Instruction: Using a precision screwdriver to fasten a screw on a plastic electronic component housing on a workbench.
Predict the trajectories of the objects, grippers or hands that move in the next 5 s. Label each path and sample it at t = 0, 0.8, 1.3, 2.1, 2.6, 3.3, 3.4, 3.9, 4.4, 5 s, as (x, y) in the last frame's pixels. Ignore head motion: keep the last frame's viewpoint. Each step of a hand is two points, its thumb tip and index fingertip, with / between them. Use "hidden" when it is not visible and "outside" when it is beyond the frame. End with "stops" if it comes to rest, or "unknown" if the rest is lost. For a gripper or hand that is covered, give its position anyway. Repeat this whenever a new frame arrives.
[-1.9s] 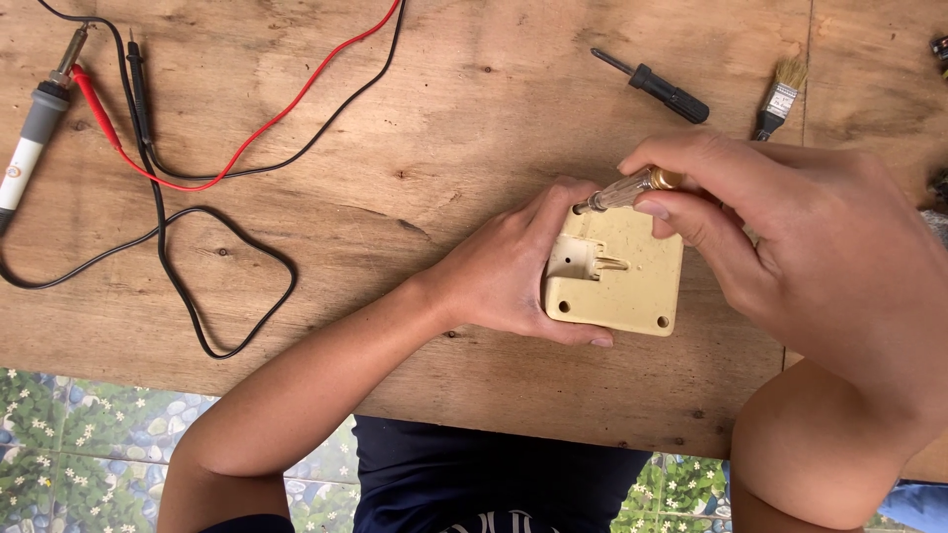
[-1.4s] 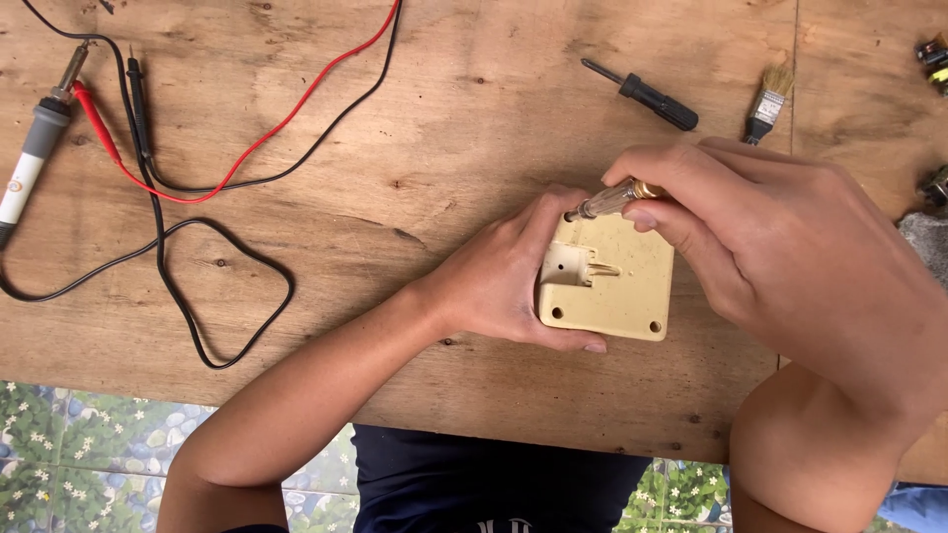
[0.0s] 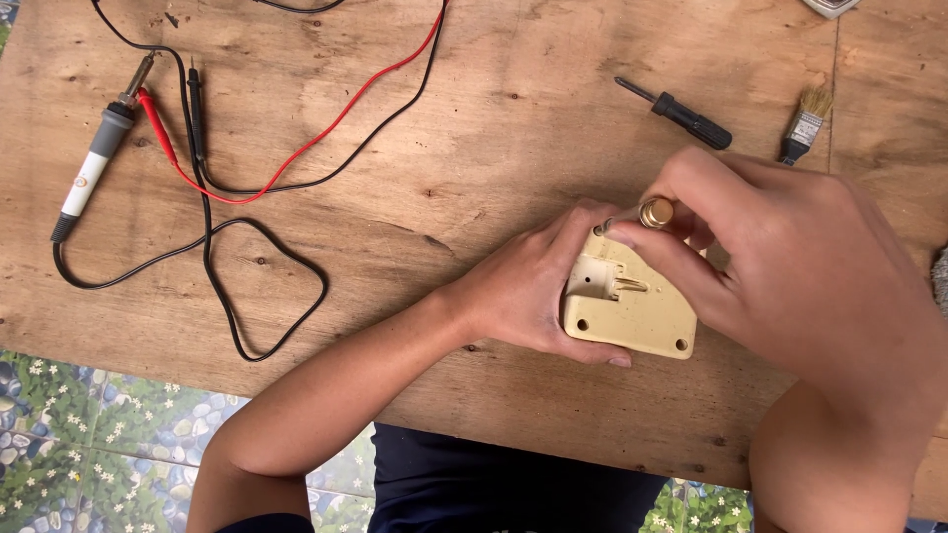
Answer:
clear-handled screwdriver with gold cap: (637, 218) (636, 222) (642, 219) (637, 222) (641, 220) (610, 231) (609, 230) hidden hidden hidden
left hand: (621, 365)/(621, 216) (619, 364)/(618, 217) (620, 367)/(619, 218) (620, 365)/(621, 217) (622, 367)/(624, 220) (623, 364)/(628, 236) (622, 365)/(632, 232) (623, 351)/(627, 260) (626, 352)/(633, 227) (616, 315)/(634, 237)
right hand: (626, 235)/(676, 218) (658, 237)/(645, 209) (625, 236)/(662, 216) (648, 240)/(643, 221) (632, 237)/(670, 229) (546, 199)/(589, 221) (548, 212)/(595, 229) (560, 234)/(594, 235) (636, 233)/(610, 246) (553, 247)/(606, 300)

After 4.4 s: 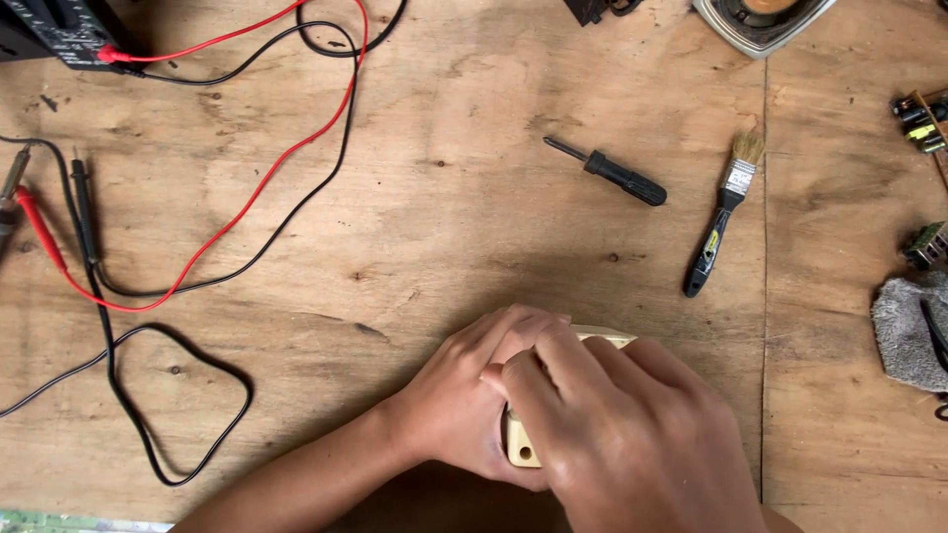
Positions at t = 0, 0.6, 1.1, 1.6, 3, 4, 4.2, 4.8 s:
left hand: (567, 464)/(565, 326) (552, 429)/(564, 344) (535, 381)/(558, 342) (538, 390)/(556, 341) (547, 415)/(558, 340) (549, 409)/(561, 344) (547, 405)/(561, 342) (543, 402)/(562, 343)
right hand: (554, 372)/(530, 385) (471, 385)/(531, 439) (462, 392)/(529, 423) (471, 381)/(526, 426) (468, 386)/(527, 426) stops

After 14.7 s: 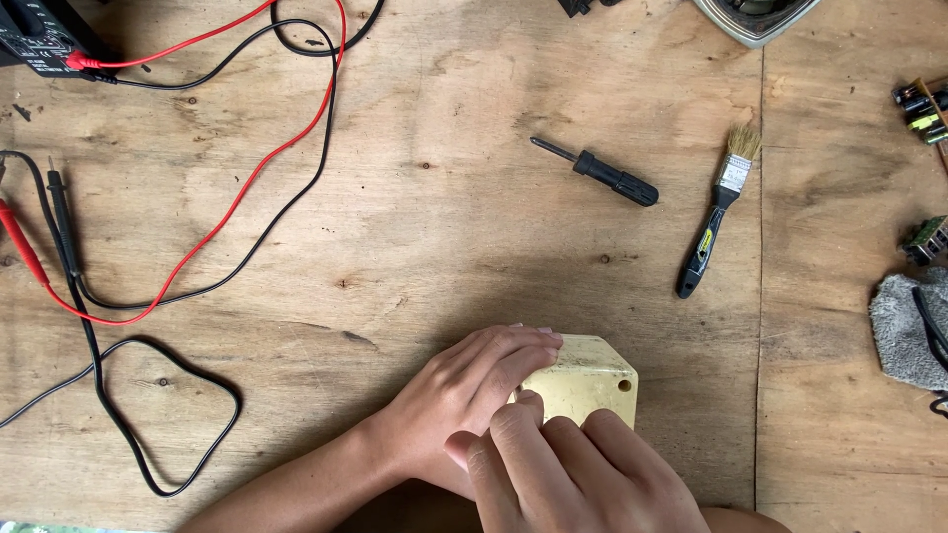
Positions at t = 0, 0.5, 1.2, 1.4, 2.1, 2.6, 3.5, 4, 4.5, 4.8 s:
clear-handled screwdriver with gold cap: hidden hidden hidden hidden hidden hidden (541, 379) (551, 360) (531, 390) (548, 378)
left hand: (528, 395)/(552, 359) (529, 395)/(553, 359) (531, 400)/(552, 358) (533, 400)/(555, 359) (533, 400)/(553, 358) (548, 472)/(548, 348) (559, 496)/(546, 336) (554, 499)/(539, 334) (551, 496)/(546, 344) (564, 498)/(547, 343)
right hand: (458, 424)/(514, 451) (459, 419)/(515, 458) (457, 421)/(518, 452) (454, 424)/(517, 458) (457, 422)/(520, 456) (445, 425)/(524, 437) (551, 397)/(559, 357) (558, 383)/(583, 345) (527, 403)/(516, 373) (521, 393)/(562, 378)

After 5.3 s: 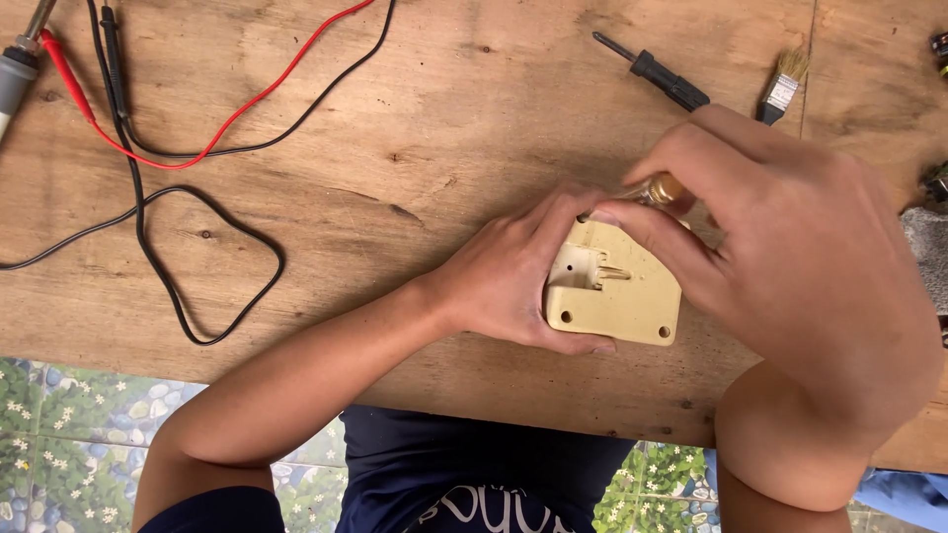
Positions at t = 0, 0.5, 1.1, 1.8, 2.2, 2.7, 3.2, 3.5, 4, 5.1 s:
left hand: (601, 349)/(607, 202) (603, 350)/(610, 201) (603, 349)/(604, 192) (600, 351)/(606, 204) (602, 352)/(603, 197) (607, 354)/(607, 200) (612, 351)/(608, 205) (605, 347)/(593, 229) (609, 342)/(594, 229) (622, 358)/(628, 262)
right hand: (596, 209)/(653, 197) (605, 209)/(664, 199) (602, 188)/(660, 186) (582, 194)/(644, 187) (587, 203)/(644, 209) (601, 213)/(645, 214) (600, 194)/(646, 208) (595, 182)/(649, 219) (657, 224)/(636, 229) (654, 178)/(636, 206)

